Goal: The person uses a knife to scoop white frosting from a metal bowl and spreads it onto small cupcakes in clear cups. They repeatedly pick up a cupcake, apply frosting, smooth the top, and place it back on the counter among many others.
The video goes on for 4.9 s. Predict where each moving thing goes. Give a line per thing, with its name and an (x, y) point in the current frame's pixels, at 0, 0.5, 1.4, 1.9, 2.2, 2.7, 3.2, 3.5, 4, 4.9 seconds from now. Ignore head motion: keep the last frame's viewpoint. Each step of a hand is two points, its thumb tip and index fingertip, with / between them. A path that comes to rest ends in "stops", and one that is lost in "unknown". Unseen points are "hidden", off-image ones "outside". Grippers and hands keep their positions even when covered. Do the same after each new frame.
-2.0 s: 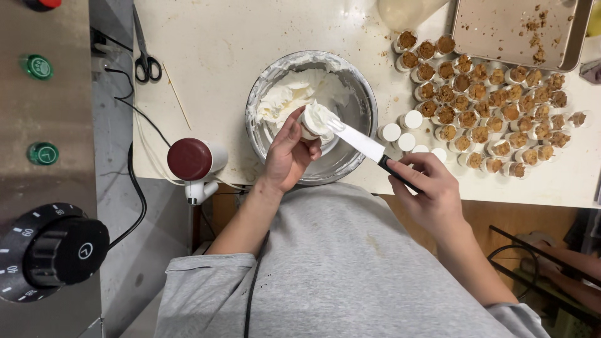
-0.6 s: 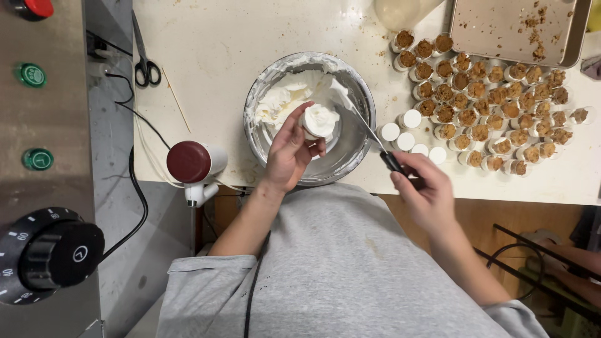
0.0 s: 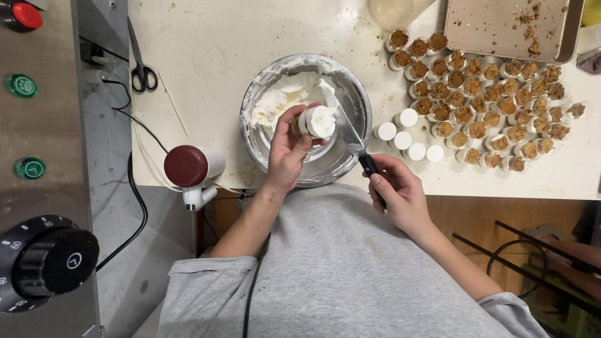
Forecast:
black-handled knife: (356, 147) (342, 164) (376, 156) (378, 159) (373, 154) (376, 156) (359, 140) (359, 142) (355, 152) (367, 155)
white-frosted cupcake in clear cup: (316, 123) (316, 119) (310, 119) (311, 123) (315, 121) (293, 106) (321, 121) (324, 121) (323, 123) (311, 140)
left hand: (308, 136)/(305, 107) (314, 131)/(306, 107) (286, 120)/(308, 105) (286, 126)/(306, 105) (294, 126)/(307, 104) (276, 115)/(287, 93) (316, 139)/(310, 107) (321, 139)/(311, 109) (322, 139)/(313, 111) (292, 145)/(301, 126)
right hand: (376, 177)/(370, 159) (368, 189)/(357, 173) (392, 182)/(390, 163) (396, 187)/(393, 168) (389, 181)/(390, 162) (393, 184)/(394, 165) (377, 171)/(370, 153) (375, 174)/(370, 155) (372, 184)/(366, 165) (387, 182)/(377, 167)

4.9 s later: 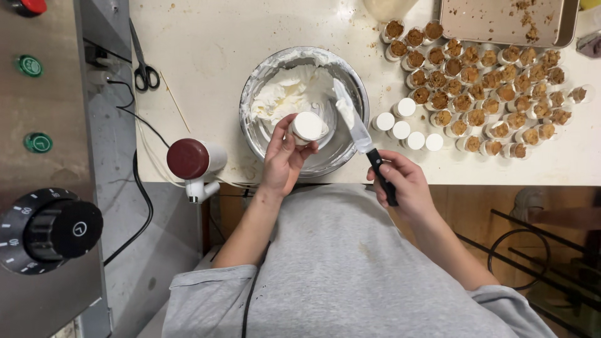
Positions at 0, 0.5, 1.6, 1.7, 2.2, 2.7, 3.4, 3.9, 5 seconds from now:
black-handled knife: (363, 142) (372, 133) (375, 151) (390, 158) (404, 139) (388, 136) (393, 138) (385, 158) (364, 152)
white-frosted cupcake in clear cup: (306, 129) (299, 125) (307, 120) (307, 121) (344, 129) (350, 126) (354, 131) (351, 130) (316, 124)
left hand: (288, 134)/(296, 116) (286, 133)/(290, 116) (292, 129)/(300, 113) (293, 131)/(300, 115) (323, 129)/(335, 115) (337, 137)/(334, 116) (333, 130)/(344, 117) (332, 129)/(341, 117) (300, 131)/(301, 114)
right hand: (384, 167)/(374, 154) (390, 157)/(382, 143) (397, 163)/(386, 155) (415, 170)/(405, 162) (425, 168)/(420, 151) (406, 166)/(402, 147) (410, 162)/(411, 143) (404, 180)/(402, 162) (383, 166)/(375, 160)

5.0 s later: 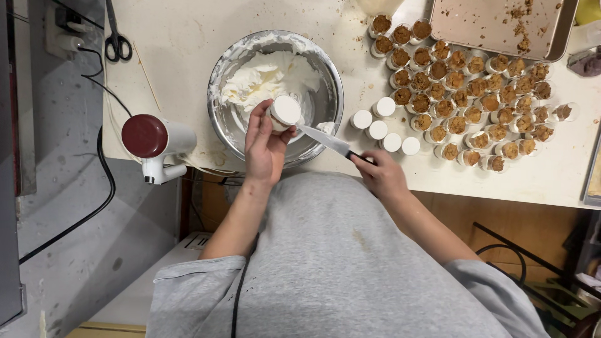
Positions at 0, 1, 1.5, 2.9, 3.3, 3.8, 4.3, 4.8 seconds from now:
black-handled knife: (341, 148) (386, 96) (358, 135) (361, 135) (358, 130) (363, 127) (351, 133) (359, 135)
white-frosted cupcake in clear cup: (285, 113) (338, 132) (325, 125) (319, 135) (321, 128) (323, 122) (320, 125) (319, 126)
left hand: (265, 118)/(270, 100) (317, 138)/(325, 115) (307, 134)/(312, 109) (296, 125)/(316, 118) (301, 128)/(312, 111) (308, 129)/(310, 107) (325, 147)/(306, 112) (324, 145)/(312, 116)
right hand: (358, 165)/(350, 158) (353, 160)/(369, 132) (375, 167)/(361, 147) (379, 163)/(359, 148) (376, 159)/(358, 144) (379, 156)/(362, 142) (368, 161)/(350, 149) (378, 164)/(358, 152)

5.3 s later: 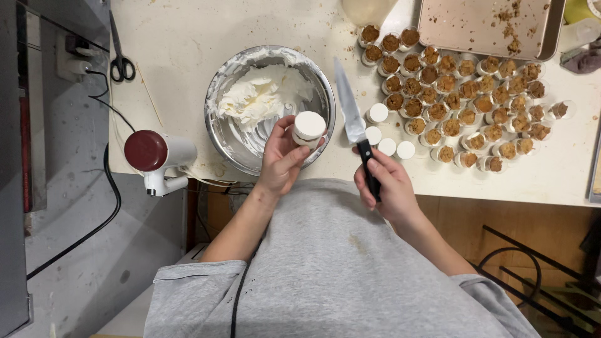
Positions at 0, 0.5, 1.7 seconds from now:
black-handled knife: (357, 131) (360, 131) (370, 164)
white-frosted cupcake in clear cup: (308, 129) (311, 134) (269, 118)
left hand: (307, 151)/(299, 119) (316, 153)/(309, 121) (281, 132)/(262, 111)
right hand: (373, 160)/(355, 150) (376, 158)/(359, 149) (385, 182)/(380, 169)

